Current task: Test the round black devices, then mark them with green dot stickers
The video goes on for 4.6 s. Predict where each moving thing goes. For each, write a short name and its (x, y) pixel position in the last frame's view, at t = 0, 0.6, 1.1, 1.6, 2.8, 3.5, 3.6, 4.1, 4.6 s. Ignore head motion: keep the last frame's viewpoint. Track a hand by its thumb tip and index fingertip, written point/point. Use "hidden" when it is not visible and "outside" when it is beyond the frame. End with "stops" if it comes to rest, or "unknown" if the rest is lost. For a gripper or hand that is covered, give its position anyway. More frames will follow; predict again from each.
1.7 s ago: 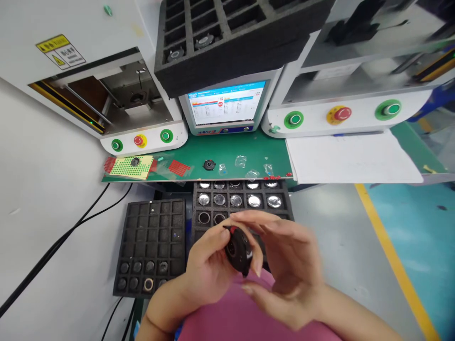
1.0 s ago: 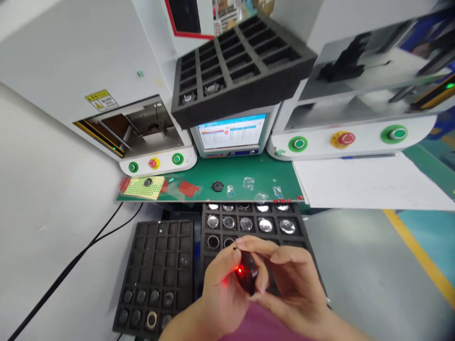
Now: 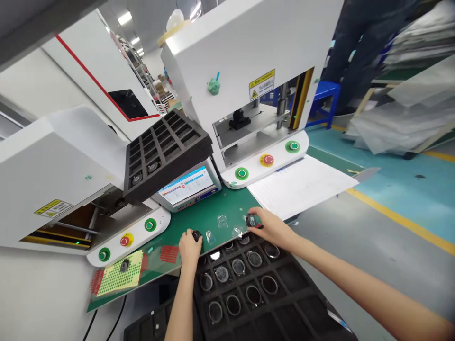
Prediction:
round black smartwatch body: (252, 221) (235, 203) stops
round black smartwatch body: (196, 235) (195, 225) stops
round black smartwatch body: (123, 204) (123, 204) (121, 205) (125, 219) outside outside outside outside outside
left hand: (200, 232)/(196, 231) (182, 225)/(181, 227) (123, 202)/(120, 205) (119, 214)/(123, 212) outside outside outside outside outside
right hand: (246, 226)/(247, 215) (231, 204)/(231, 199) (237, 202)/(238, 198) (236, 200)/(237, 198) outside outside outside outside outside

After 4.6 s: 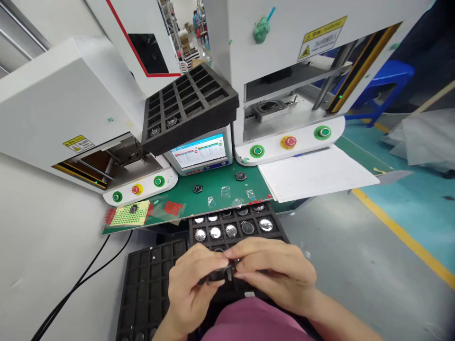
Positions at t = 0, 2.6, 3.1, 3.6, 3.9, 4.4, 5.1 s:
round black smartwatch body: (198, 189) (198, 189) (198, 189) (198, 189) (195, 189) (173, 183) (134, 159)
round black smartwatch body: (223, 272) (191, 112) stops
round black smartwatch body: (269, 106) (269, 106) (265, 103) (280, 144) (277, 180) (285, 184) (285, 184)
left hand: (222, 281)/(227, 264) (197, 147)/(205, 129) unknown
right hand: (239, 272)/(238, 277) (289, 147)/(289, 139) (262, 99)/(263, 95) (278, 141)/(278, 132) (273, 180)/(271, 168) (237, 180)/(234, 172) (237, 177)/(235, 166)

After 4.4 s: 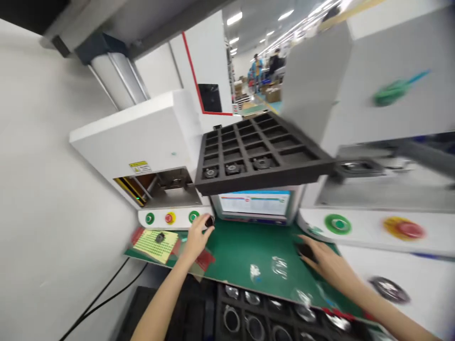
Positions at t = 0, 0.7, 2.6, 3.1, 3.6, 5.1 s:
round black smartwatch body: (306, 251) (299, 244) hidden (350, 157) (351, 159) hidden
round black smartwatch body: (209, 222) (174, 180) hidden hidden (176, 178) hidden
round black smartwatch body: (389, 289) (389, 289) (389, 289) (389, 289) (389, 289) (312, 270)
left hand: (208, 222)/(207, 213) (178, 180)/(176, 179) unknown

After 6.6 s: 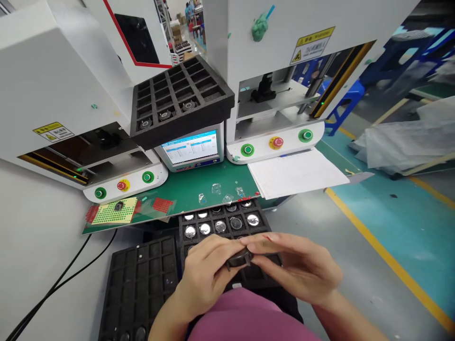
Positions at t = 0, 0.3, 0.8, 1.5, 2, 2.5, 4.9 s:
round black smartwatch body: (239, 258) (239, 257) (231, 247) (154, 220) (171, 233) (204, 233) (264, 246)
round black smartwatch body: hidden hidden hidden hidden hidden (147, 327) outside
clear protective film: (229, 199) (229, 199) (229, 199) (229, 199) (223, 217) (215, 243) hidden
left hand: (243, 263)/(250, 249) (240, 261)/(248, 246) (237, 250)/(243, 237) (162, 216)/(164, 217) (175, 228)/(172, 230) (204, 228)/(207, 227) (162, 340)/outside
right hand: (255, 256)/(270, 237) (256, 254)/(259, 242) (253, 242)/(265, 233) (237, 226)/(230, 221) (221, 188)/(222, 182) (219, 231)/(225, 204) unknown

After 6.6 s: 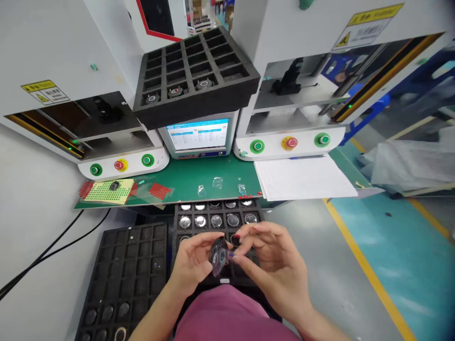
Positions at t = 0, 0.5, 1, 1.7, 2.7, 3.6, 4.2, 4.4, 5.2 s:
round black smartwatch body: (218, 256) (189, 239) (192, 243) (205, 262) (216, 295) (223, 280) (226, 282) (225, 281) (211, 261)
clear protective film: (221, 257) (231, 192) stops
left hand: (216, 263)/(222, 235) (182, 236)/(195, 226) (196, 244)/(200, 229) (215, 281)/(206, 241) (225, 330)/(216, 261) (229, 303)/(218, 253) (235, 305)/(224, 256) (232, 305)/(224, 257) (208, 247)/(217, 261)
right hand: (239, 258)/(255, 235) (226, 179)/(229, 178) (215, 224)/(224, 199) (226, 242)/(239, 227) (225, 256)/(247, 243) (235, 292)/(249, 261) (231, 293)/(246, 267) (228, 291)/(246, 267) (236, 248)/(238, 241)

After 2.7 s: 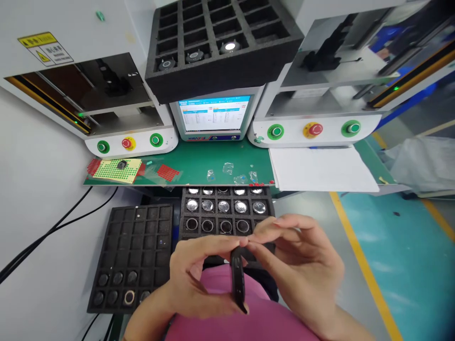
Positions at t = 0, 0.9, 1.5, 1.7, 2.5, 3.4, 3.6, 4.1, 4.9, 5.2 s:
round black smartwatch body: (238, 277) (246, 263) (249, 264) (247, 263) (229, 242) (239, 244) (241, 246) (244, 245) (220, 195) (194, 167)
left hand: (248, 311)/(240, 243) (247, 284)/(241, 235) (254, 286)/(249, 239) (252, 287)/(250, 240) (228, 228)/(234, 243) (244, 253)/(257, 239) (245, 253)/(260, 237) (241, 234)/(253, 247) (218, 182)/(220, 195) (199, 157)/(197, 156)
right hand: (247, 238)/(274, 227) (264, 275)/(275, 245) (259, 277)/(270, 251) (254, 274)/(269, 251) (261, 231)/(261, 224) (244, 230)/(251, 231) (242, 236)/(248, 233) (258, 233)/(264, 217) (288, 214)/(291, 217) (298, 219)/(294, 221)

